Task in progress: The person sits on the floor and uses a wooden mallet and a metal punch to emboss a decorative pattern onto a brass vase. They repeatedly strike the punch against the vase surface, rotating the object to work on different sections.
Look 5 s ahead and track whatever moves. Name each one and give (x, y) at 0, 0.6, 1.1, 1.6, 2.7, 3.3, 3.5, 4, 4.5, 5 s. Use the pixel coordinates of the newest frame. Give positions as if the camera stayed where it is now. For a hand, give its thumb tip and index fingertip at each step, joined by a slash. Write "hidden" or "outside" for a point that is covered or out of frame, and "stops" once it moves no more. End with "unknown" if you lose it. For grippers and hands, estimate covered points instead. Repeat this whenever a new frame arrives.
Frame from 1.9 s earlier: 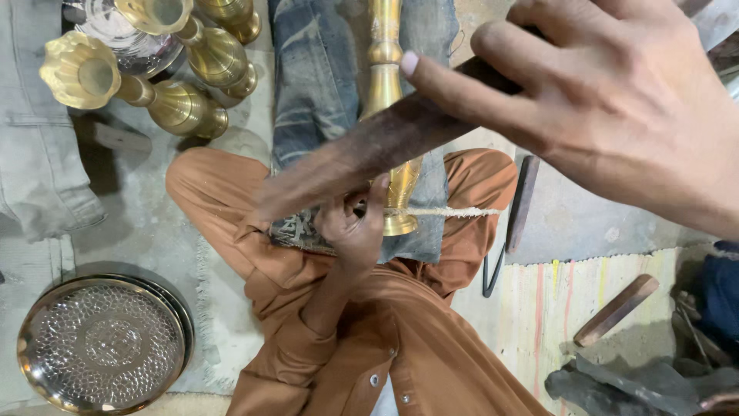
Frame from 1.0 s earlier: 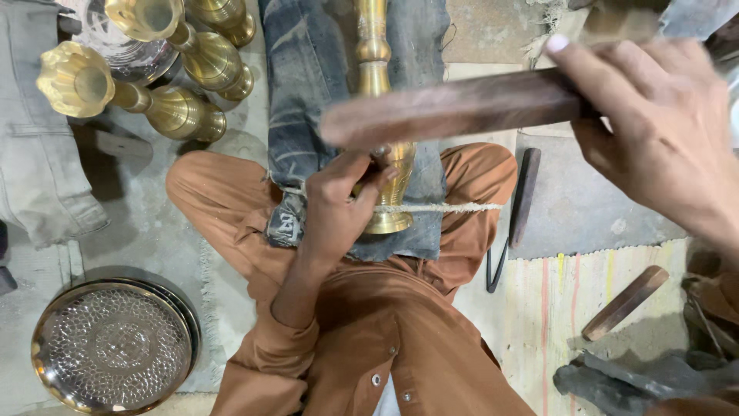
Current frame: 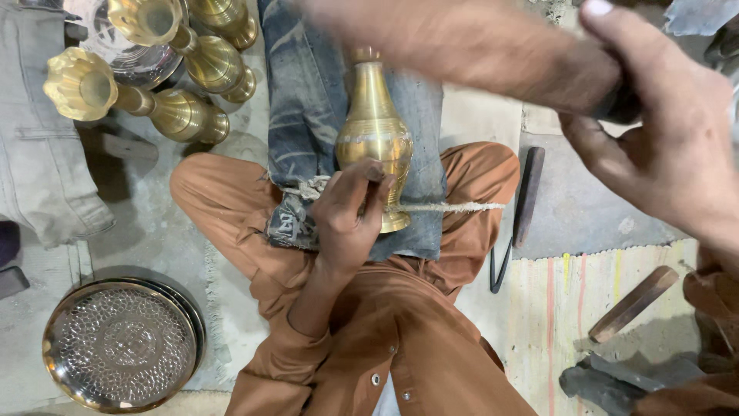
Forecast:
long wooden mallet stick: (508, 52) (437, 120) (430, 137) (545, 102) (527, 111) (531, 102) (512, 127) (544, 104) (566, 106) (480, 147)
dark metal punch: (369, 187) (367, 191) (365, 201) (338, 156) (412, 119) (416, 130) (417, 130) (416, 133) (416, 140) (416, 141)
left hand: (389, 178)/(377, 169) (388, 181)/(373, 168) (387, 184)/(377, 174) (363, 159)/(346, 123) (414, 144)/(436, 98) (415, 153)/(436, 108) (415, 156)/(434, 113) (417, 157)/(437, 112) (411, 165)/(435, 125) (410, 165)/(434, 130)
right hand: (569, 109)/(583, 19) (543, 119)/(507, 76) (525, 130)/(511, 65) (513, 184)/(527, 165) (520, 175)/(563, 129) (513, 179)/(561, 128) (516, 181)/(551, 135) (509, 180)/(560, 131) (513, 182)/(549, 146) (502, 191)/(542, 147)

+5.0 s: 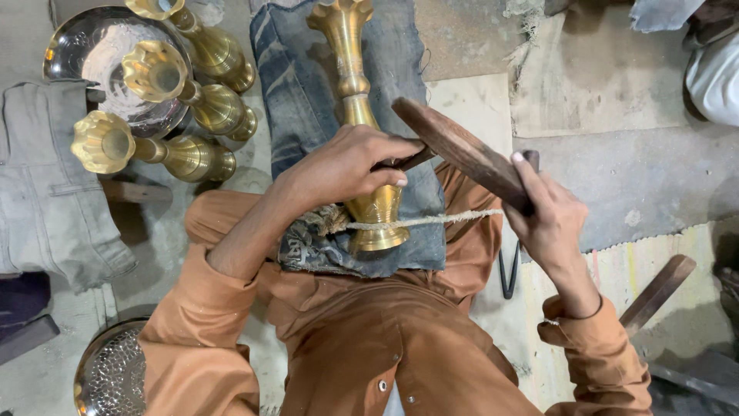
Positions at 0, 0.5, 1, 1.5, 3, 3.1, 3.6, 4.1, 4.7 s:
long wooden mallet stick: (473, 158) (482, 158) (529, 140) (538, 136) (486, 157) (481, 154) (551, 115) (537, 114) (478, 146)
dark metal punch: (410, 159) (405, 164) (401, 172) (400, 176) (406, 151) (407, 154) stops
left hand: (407, 182)/(426, 147) (402, 190)/(421, 155) (396, 194)/(419, 160) (394, 196)/(417, 165) (408, 173)/(417, 133) (409, 173)/(419, 130) (410, 175)/(426, 134) stops
right hand: (501, 198)/(533, 152) (500, 197)/(519, 164) (492, 198)/(529, 161) (490, 200)/(514, 169) (501, 199)/(519, 169) (509, 198)/(522, 164) (502, 181)/(546, 141) (498, 181)/(532, 146) (500, 185)/(518, 148)

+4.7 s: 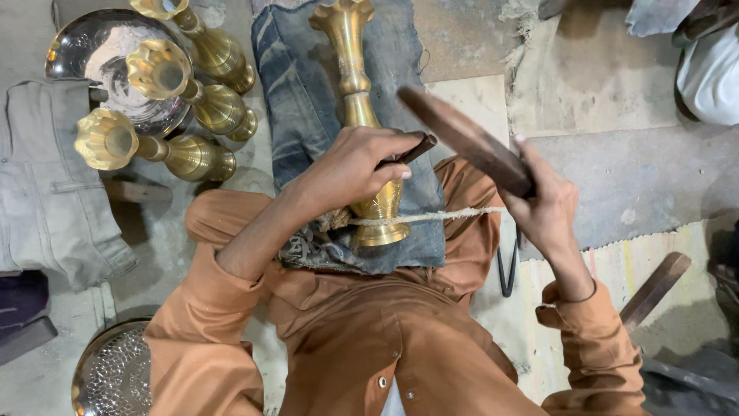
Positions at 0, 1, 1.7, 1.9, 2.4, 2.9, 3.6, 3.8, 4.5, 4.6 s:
long wooden mallet stick: (476, 144) (554, 117) (535, 133) (554, 127) (480, 169) (465, 184) (449, 161) (449, 156) (489, 104) (478, 117)
dark metal punch: (411, 153) (408, 164) (407, 169) (405, 172) (399, 176) (392, 185) (382, 152) stops
left hand: (409, 173)/(425, 135) (408, 184)/(425, 144) (403, 190)/(421, 154) (400, 192)/(418, 158) (396, 195)/(417, 165) (391, 200)/(410, 182) (393, 167)/(388, 127) (393, 168)/(387, 130) (395, 171)/(390, 137) (395, 171)/(391, 137)
right hand: (497, 183)/(515, 146) (497, 186)/(524, 149) (501, 187)/(528, 151) (495, 188)/(515, 167) (491, 190)/(515, 163) (502, 201)/(512, 163) (491, 197)/(490, 155) (494, 190)/(489, 146) (513, 169)/(536, 106) (519, 165)/(528, 111)

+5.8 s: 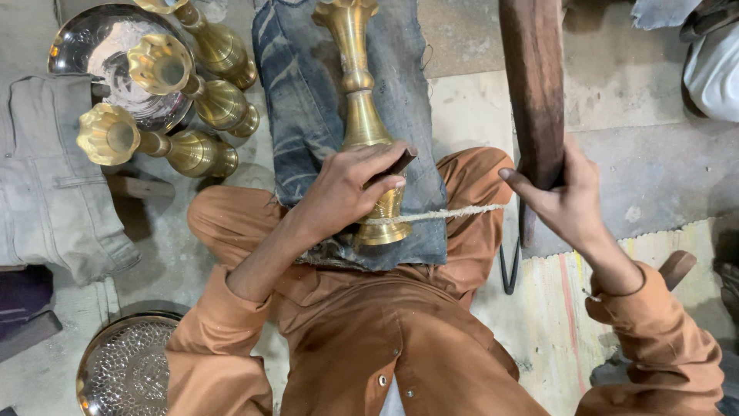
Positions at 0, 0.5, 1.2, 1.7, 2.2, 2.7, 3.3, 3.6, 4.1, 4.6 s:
long wooden mallet stick: (536, 87) (510, 124) (521, 144) (553, 184) (501, 187) (493, 182) (474, 128) (438, 133) (381, 144) (402, 168)
dark metal punch: (394, 166) (396, 166) (404, 174) (413, 185) (408, 172) (410, 177) (391, 167) (364, 175) (348, 203) (342, 217)
left hand: (402, 180)/(405, 141) (404, 180)/(408, 141) (405, 192)/(420, 154) (404, 203)/(438, 175) (404, 194)/(429, 157) (406, 196)/(434, 169) (395, 183)/(398, 152) (386, 180)/(378, 155) (370, 184)/(359, 177) (365, 182)/(348, 175)
right hand: (513, 169)/(547, 120) (519, 178)/(547, 129) (507, 191)/(540, 156) (492, 216)/(538, 188) (506, 220)/(535, 186) (522, 205)/(548, 170) (515, 160)/(528, 101) (518, 140)/(476, 92) (487, 125)/(398, 93) (484, 148)/(393, 130)

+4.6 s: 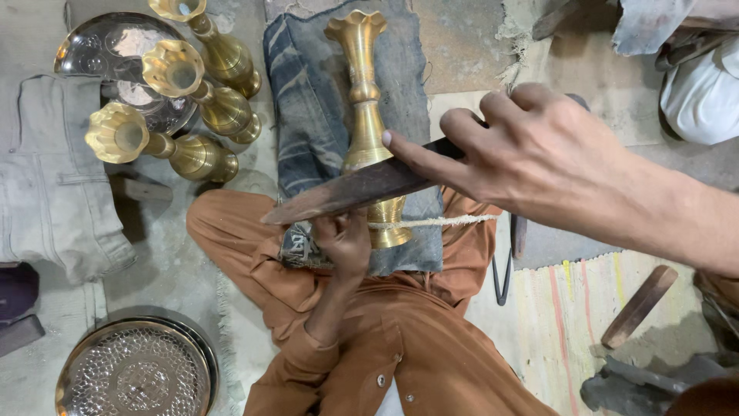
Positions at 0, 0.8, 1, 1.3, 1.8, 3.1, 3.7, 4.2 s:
long wooden mallet stick: (404, 173) (457, 156) (483, 149) (500, 150) (521, 105) (481, 154) (464, 148) (450, 138)
dark metal punch: (342, 223) (358, 192) (381, 164) (390, 168) (389, 172) (375, 167) (375, 172) (366, 172)
left hand: (365, 189)/(349, 182) (382, 188)/(374, 172) (393, 183)/(387, 147) (398, 185)/(403, 151) (398, 187)/(401, 153) (392, 177)/(383, 142) (387, 178)/(379, 150) (383, 179)/(371, 157)
right hand: (482, 157)/(397, 136) (532, 168)/(498, 122) (544, 179)/(532, 130) (560, 177)/(555, 133) (524, 174)/(543, 144) (526, 189)/(522, 143) (534, 169)/(534, 109) (511, 160)/(503, 101)

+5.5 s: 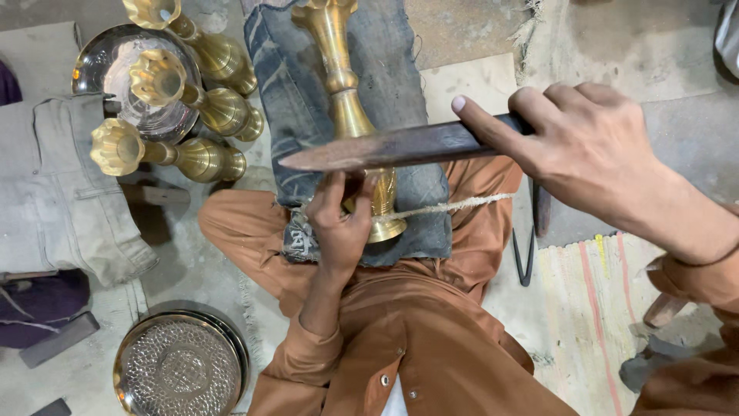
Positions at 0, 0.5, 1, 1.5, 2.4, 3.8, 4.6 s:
long wooden mallet stick: (427, 141) (419, 156) (416, 174) (428, 164) (417, 161) (522, 163) (476, 197)
dark metal punch: (351, 190) (347, 202) (349, 220) (347, 209) (354, 206) (409, 179) (416, 180)
left hand: (372, 178)/(350, 159) (366, 186)/(350, 173) (368, 197)/(351, 187) (362, 194)/(351, 183) (374, 184)/(361, 178) (400, 197)/(420, 175) (404, 198)/(442, 176)
right hand: (524, 134)/(470, 97) (507, 140)/(447, 108) (513, 146)/(442, 119) (520, 163)/(489, 108) (498, 153)/(471, 108) (469, 214)/(495, 185) (460, 222)/(492, 196)

